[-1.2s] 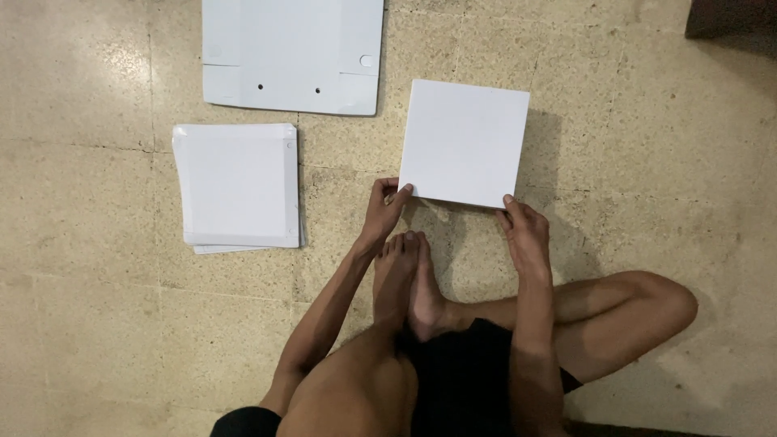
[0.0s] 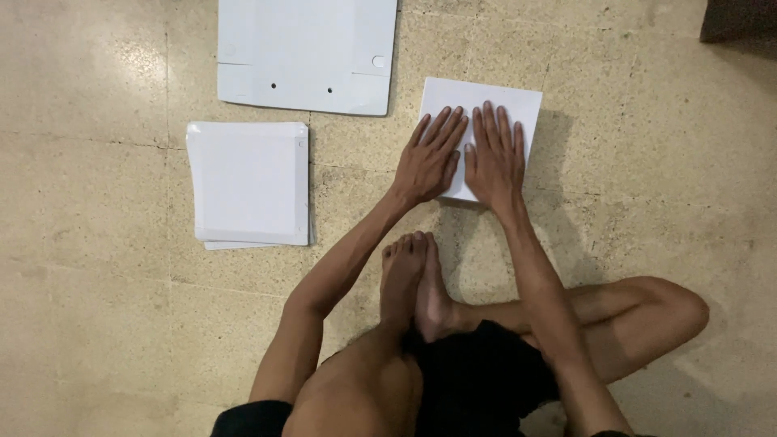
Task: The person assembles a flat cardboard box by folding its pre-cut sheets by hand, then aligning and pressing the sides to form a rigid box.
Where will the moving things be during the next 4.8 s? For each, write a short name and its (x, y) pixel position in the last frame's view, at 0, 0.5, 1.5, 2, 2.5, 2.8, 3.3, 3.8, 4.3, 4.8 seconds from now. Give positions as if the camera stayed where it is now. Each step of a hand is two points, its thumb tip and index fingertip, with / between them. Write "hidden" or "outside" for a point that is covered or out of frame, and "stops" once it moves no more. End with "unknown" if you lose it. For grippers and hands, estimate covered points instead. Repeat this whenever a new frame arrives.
white assembled cardboard box: (477, 142) (477, 142) (471, 147) (472, 149) (475, 149) (474, 153) (476, 165) (488, 158) (489, 162) (482, 156)
left hand: (457, 151)/(467, 118) (424, 137)/(419, 95) (422, 128)/(423, 102) (419, 128)/(421, 100) (419, 134)/(416, 110) (418, 142)/(410, 127) (432, 172)/(430, 135) (423, 134)/(428, 122) (453, 171)/(457, 138) (453, 164)/(441, 129)
right hand: (470, 144)/(478, 111) (418, 156)/(416, 110) (452, 127)/(469, 93) (437, 156)/(452, 122) (508, 134)/(538, 110) (516, 189)/(528, 172) (447, 169)/(457, 134) (511, 121)/(532, 108) (506, 163)/(544, 139) (453, 144)/(457, 109)

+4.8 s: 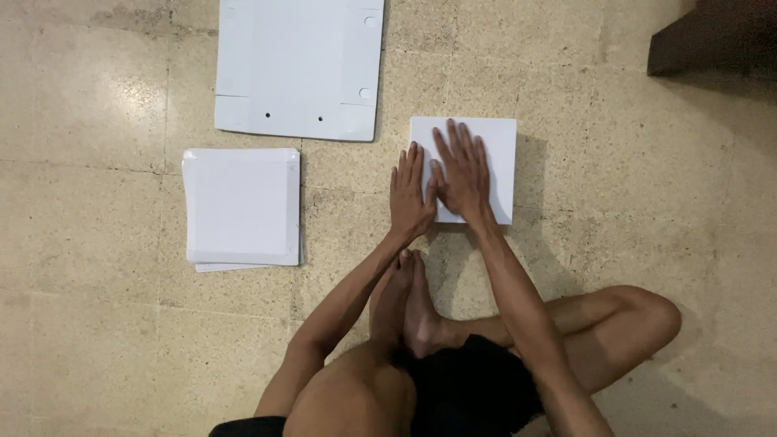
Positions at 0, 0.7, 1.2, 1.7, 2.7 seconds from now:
white assembled cardboard box: (461, 171) (467, 176) (474, 153) (527, 86) outside
left hand: (435, 178)/(424, 148) (419, 184)/(413, 159) (430, 189)/(419, 171) (474, 127)/(462, 109) (551, 45)/(548, 15)
right hand: (435, 161)/(437, 130) (521, 212)/(529, 198) (518, 198)/(521, 183) (577, 138)/(573, 128) (668, 52)/(652, 45)

